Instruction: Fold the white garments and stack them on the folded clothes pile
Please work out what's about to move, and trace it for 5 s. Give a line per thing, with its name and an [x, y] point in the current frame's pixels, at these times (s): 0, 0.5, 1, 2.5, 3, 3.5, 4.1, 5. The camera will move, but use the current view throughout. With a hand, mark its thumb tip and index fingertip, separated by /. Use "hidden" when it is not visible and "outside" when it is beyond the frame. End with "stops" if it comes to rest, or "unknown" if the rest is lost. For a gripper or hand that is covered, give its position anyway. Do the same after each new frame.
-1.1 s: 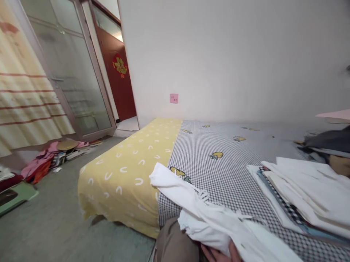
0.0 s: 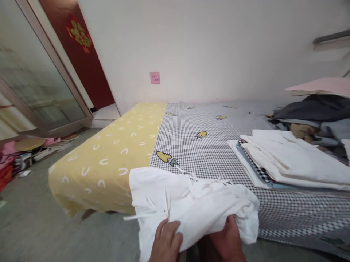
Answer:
white short-sleeved blouse: [194, 207] [198, 189] [202, 172] [188, 183] [190, 173] [178, 176] [182, 174] [185, 196]

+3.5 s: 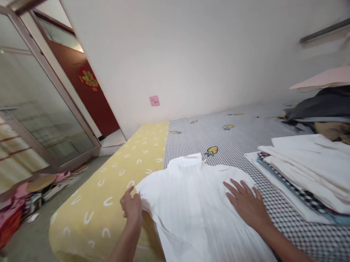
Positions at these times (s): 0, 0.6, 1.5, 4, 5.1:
white short-sleeved blouse: [197, 211] [200, 209] [212, 245] [229, 244] [187, 174]
left hand: [139, 191]/[135, 183] [225, 232]/[224, 207] outside [124, 159]/[132, 162] [148, 191]/[146, 190]
right hand: [229, 192]/[224, 183] [229, 191]/[226, 181] outside/[209, 260] [283, 128]/[250, 143] [232, 187]/[231, 177]

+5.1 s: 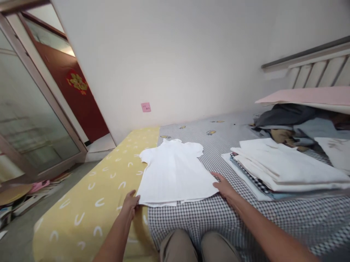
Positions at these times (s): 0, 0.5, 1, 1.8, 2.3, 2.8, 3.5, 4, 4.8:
left hand: [140, 190]/[138, 190] [133, 198]/[133, 188] [172, 218]/[178, 209] [169, 186]/[171, 186] [170, 180]/[173, 177] [180, 216]/[182, 202] [153, 232]/[159, 213] [142, 239]/[149, 221] [178, 185]/[179, 176]
right hand: [211, 182]/[211, 174] [216, 193]/[207, 185] [186, 194]/[188, 197] [185, 195]/[182, 191] [186, 203]/[186, 193] [192, 204]/[186, 195] [212, 208]/[206, 198] [226, 206]/[222, 208] [187, 198]/[183, 195]

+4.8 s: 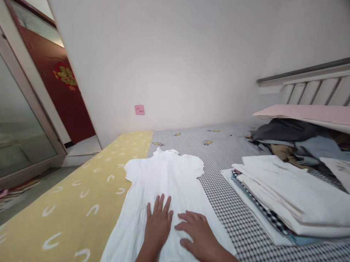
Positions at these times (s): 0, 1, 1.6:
left hand: [168, 212]/[170, 197] [168, 220]/[168, 205] outside/[154, 248]
right hand: [179, 236]/[174, 228] [213, 214]/[211, 200] [217, 236]/[209, 215]

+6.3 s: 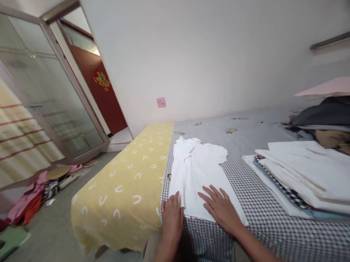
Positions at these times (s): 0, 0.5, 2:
left hand: [176, 206]/[179, 192] [171, 212]/[176, 206] [185, 194]/[185, 183]
right hand: [205, 204]/[198, 193] [203, 202]/[197, 192] [256, 228]/[249, 212]

